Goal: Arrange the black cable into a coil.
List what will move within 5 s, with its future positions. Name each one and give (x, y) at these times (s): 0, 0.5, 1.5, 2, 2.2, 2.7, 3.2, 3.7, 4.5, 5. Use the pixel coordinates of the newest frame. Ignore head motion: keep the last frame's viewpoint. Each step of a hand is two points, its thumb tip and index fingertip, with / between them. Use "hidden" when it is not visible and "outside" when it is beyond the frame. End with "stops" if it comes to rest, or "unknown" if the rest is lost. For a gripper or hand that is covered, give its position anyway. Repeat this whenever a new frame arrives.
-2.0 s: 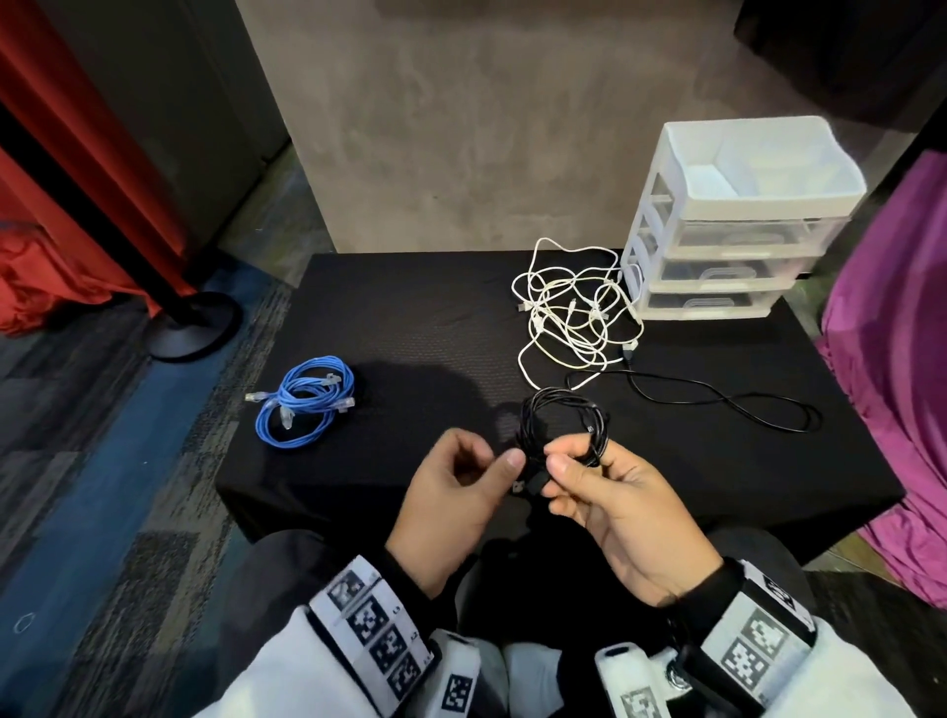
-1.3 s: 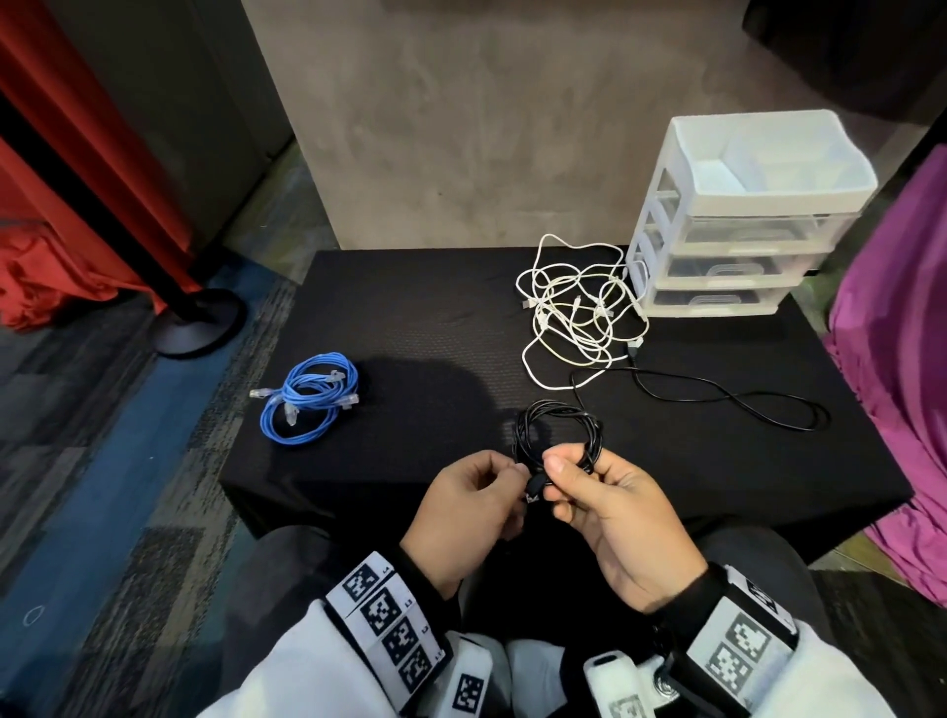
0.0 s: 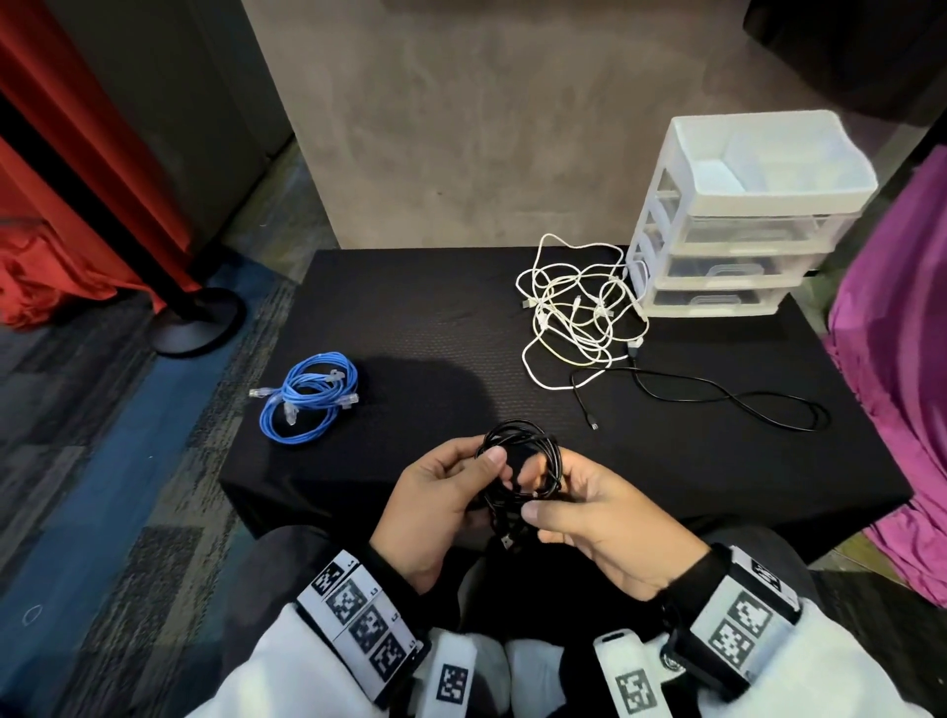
black USB cable: (521, 466) (448, 440) (375, 387) (342, 363) stops
thin black USB cable: (719, 391) (719, 391) (716, 387) (601, 430) (609, 435) (610, 393) (502, 435) (557, 461) (530, 476) (492, 436)
left hand: (497, 455)/(505, 448) (428, 424)/(434, 417) (395, 360)/(393, 353) (499, 462)/(504, 456) (506, 458)/(512, 451) (551, 415)/(562, 455) (474, 366)/(487, 401) (561, 459)/(582, 472) (507, 428)/(528, 470) (463, 394)/(478, 413)
right hand: (524, 510)/(524, 480) (531, 461)/(525, 461) (578, 427)/(585, 420) (612, 410)/(617, 393) (626, 427)/(625, 429) (642, 393)/(641, 403) (533, 493)/(542, 515) (570, 422)/(577, 434) (537, 441)/(537, 442) (551, 444)/(533, 456)

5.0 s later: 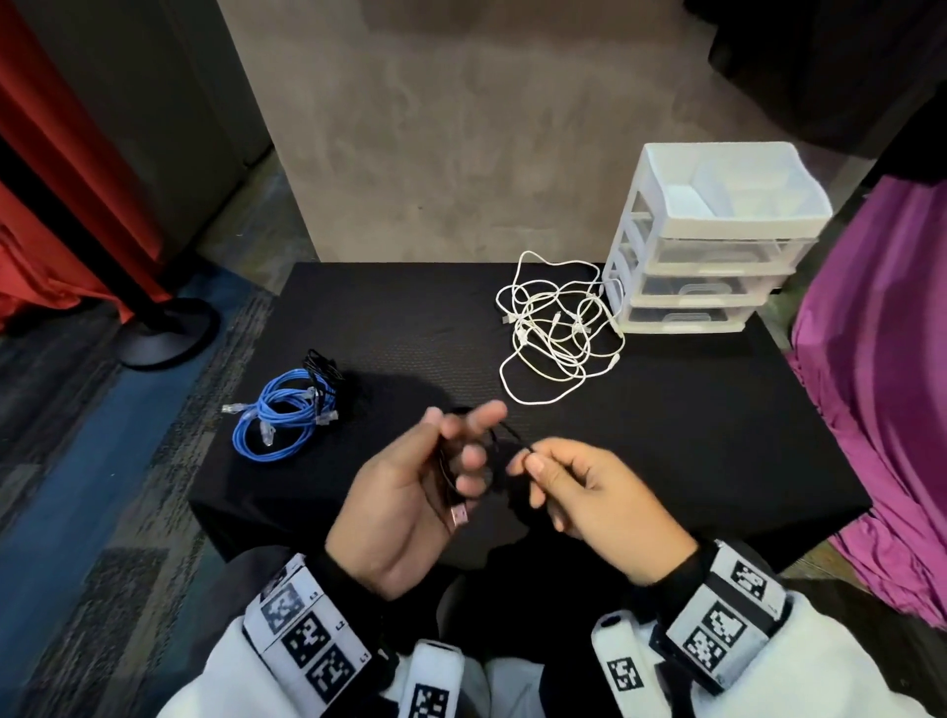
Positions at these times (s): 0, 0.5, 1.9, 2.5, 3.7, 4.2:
thin black USB cable: (473, 456) (491, 489) (506, 494) (513, 494) (495, 497) (505, 489)
left hand: (444, 411)/(459, 431) (484, 458)/(507, 489) (488, 462)/(501, 503) (515, 469)/(517, 460) (480, 444)/(488, 486) (499, 440)/(505, 465)
right hand: (532, 460)/(513, 472) (519, 463)/(520, 486) (523, 453)/(499, 446) (519, 494)/(530, 493) (505, 497)/(502, 486) (508, 492)/(509, 473)

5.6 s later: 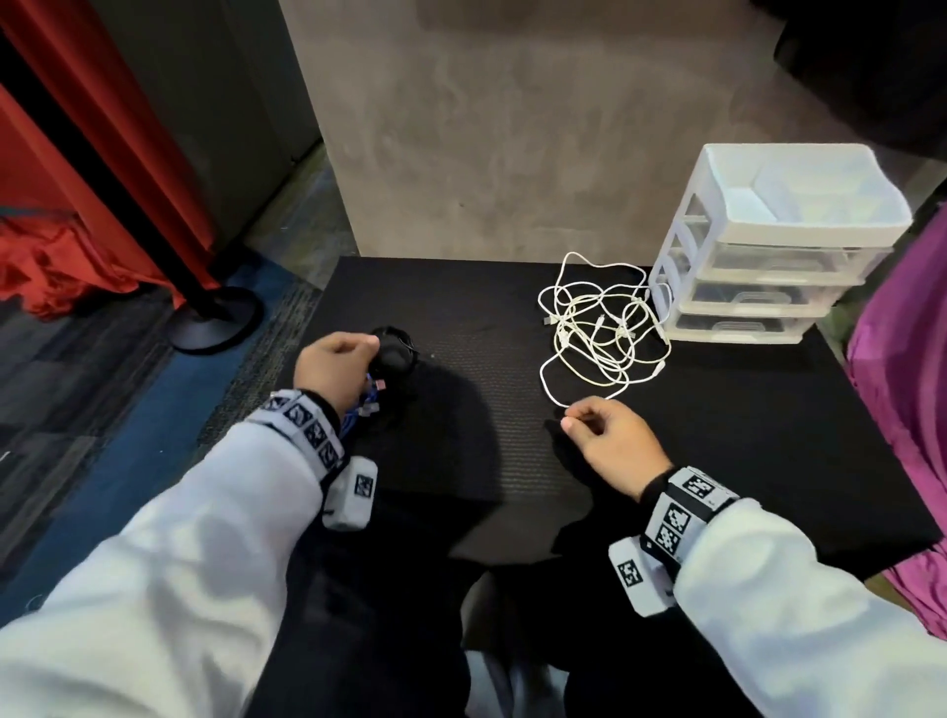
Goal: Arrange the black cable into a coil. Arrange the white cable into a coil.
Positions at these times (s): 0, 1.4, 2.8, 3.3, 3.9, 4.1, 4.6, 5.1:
thin black USB cable: (391, 352) (407, 367) stops
white USB cable: (602, 329) (566, 432) (638, 430) (669, 413) (598, 394) (544, 468) (589, 474) (573, 451)
left hand: (376, 339)/(377, 352) (524, 446)/(525, 453) (550, 550)/(580, 527) (563, 424)/(528, 345) (475, 328)/(495, 339) (495, 347)/(515, 370) (581, 441)/(617, 428) (537, 419)/(542, 438)
right hand: (562, 424)/(566, 424) (601, 471)/(606, 482) (735, 288)/(717, 277) (715, 312)/(682, 292) (651, 405)/(649, 426) (561, 498)/(568, 519) (594, 388)/(588, 408) (575, 398)/(575, 411)

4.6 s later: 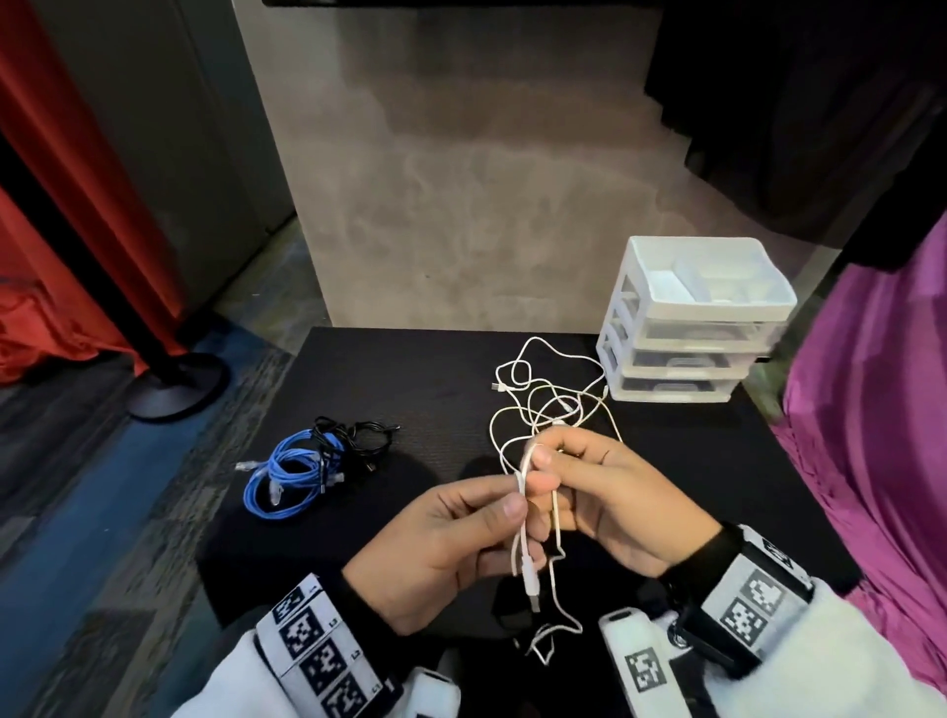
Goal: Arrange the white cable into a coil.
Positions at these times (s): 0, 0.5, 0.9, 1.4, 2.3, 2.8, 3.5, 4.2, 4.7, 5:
white USB cable: (533, 533) (522, 512) (522, 524) (520, 535) (512, 508) (439, 491) (478, 500) (491, 510) (505, 534) (491, 522)
left hand: (521, 502)/(554, 490) (490, 483)/(495, 500) (490, 501)/(489, 518) (496, 487)/(515, 503) (487, 497)/(508, 539) (411, 429)/(432, 437) (456, 457)/(466, 488) (489, 500)/(495, 528) (481, 487)/(496, 519) (465, 473)/(486, 505)
right hand: (533, 454)/(529, 472) (520, 462)/(520, 475) (518, 473)/(515, 489) (521, 467)/(513, 476) (510, 503)/(541, 495) (471, 570)/(477, 605) (533, 469)/(526, 479) (522, 525)/(517, 536) (515, 477)/(508, 499) (524, 501)/(524, 509)

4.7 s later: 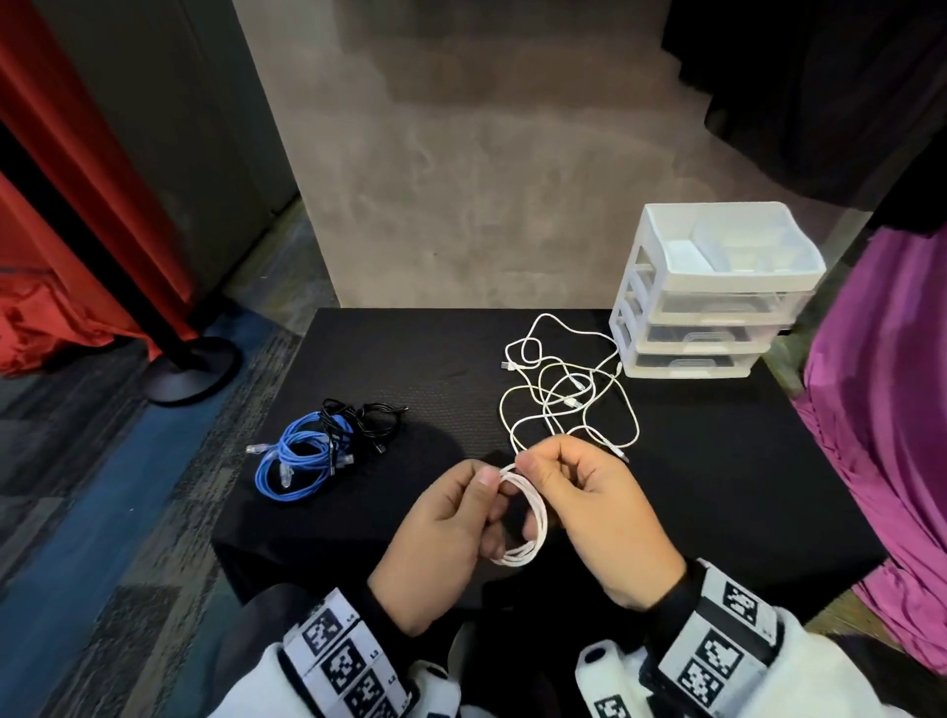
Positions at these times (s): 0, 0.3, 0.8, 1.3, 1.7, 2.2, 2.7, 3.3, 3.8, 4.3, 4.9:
white USB cable: (516, 517) (503, 492) (507, 475) (517, 481) (494, 484) (504, 468) (490, 462) (411, 466) (377, 460) (385, 460) (385, 460)
white USB cable: (558, 423) (558, 423) (558, 423) (558, 423) (558, 423) (558, 423) (558, 423) (558, 423) (559, 443) (522, 468) (493, 486)
left hand: (491, 469)/(507, 501) (474, 455)/(496, 488) (489, 452)/(508, 484) (486, 453)/(500, 473) (459, 446)/(477, 474) (492, 452)/(505, 450) (480, 457)/(496, 454) (404, 456)/(410, 457) (362, 456)/(353, 458) (497, 508)/(507, 501) (343, 449)/(354, 442)
right hand: (525, 458)/(519, 481) (535, 482)/(536, 490) (510, 497)/(502, 472) (520, 496)/(527, 489) (532, 488)/(526, 480) (540, 466)/(545, 451) (516, 503)/(513, 475) (509, 511)/(512, 491) (582, 512)/(578, 498) (539, 567)/(535, 567) (662, 505)/(657, 504)

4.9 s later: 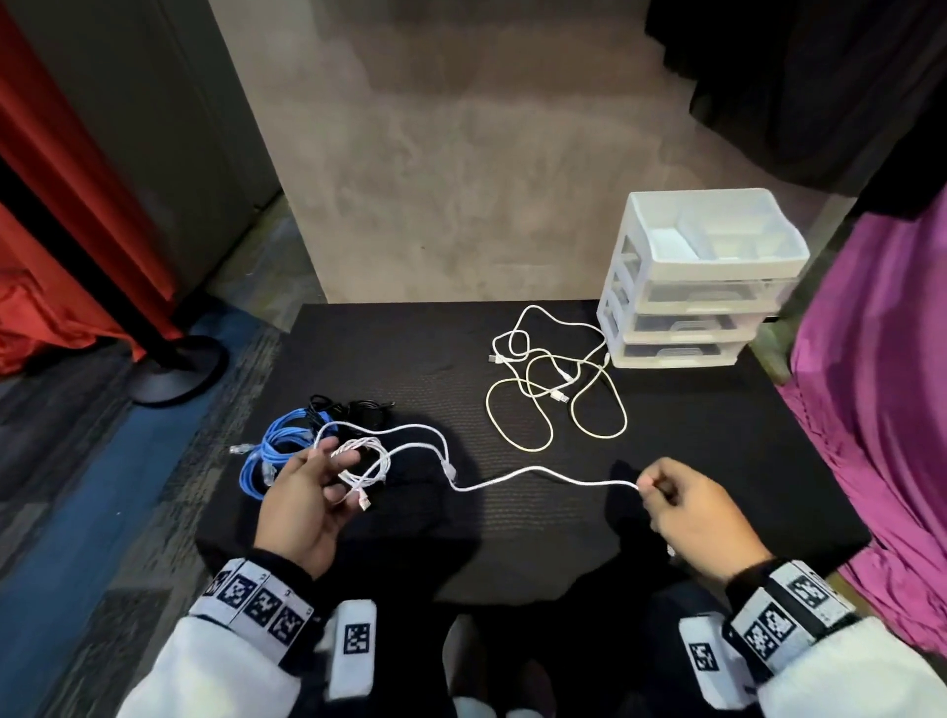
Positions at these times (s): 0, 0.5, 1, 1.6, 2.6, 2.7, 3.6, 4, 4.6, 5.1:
white USB cable: (473, 483) (467, 475) (538, 514) (507, 446) (530, 507) (526, 504) (512, 530) (440, 489) (469, 479) (510, 501)
left hand: (326, 448)/(337, 440) (387, 438)/(404, 425) (447, 452)/(438, 418) (404, 400)/(417, 425) (510, 481)/(514, 497) (507, 479)/(501, 500) (484, 476)/(502, 501) (416, 435)/(437, 448) (456, 442)/(481, 459) (497, 491)/(523, 535)
right hand: (649, 495)/(644, 494) (552, 512)/(546, 521) (568, 457)/(553, 442) (556, 475)/(555, 503) (521, 455)/(522, 477) (522, 458)/(528, 476) (505, 476)/(502, 485) (485, 560)/(498, 592) (520, 467)/(515, 491) (524, 488)/(531, 509)

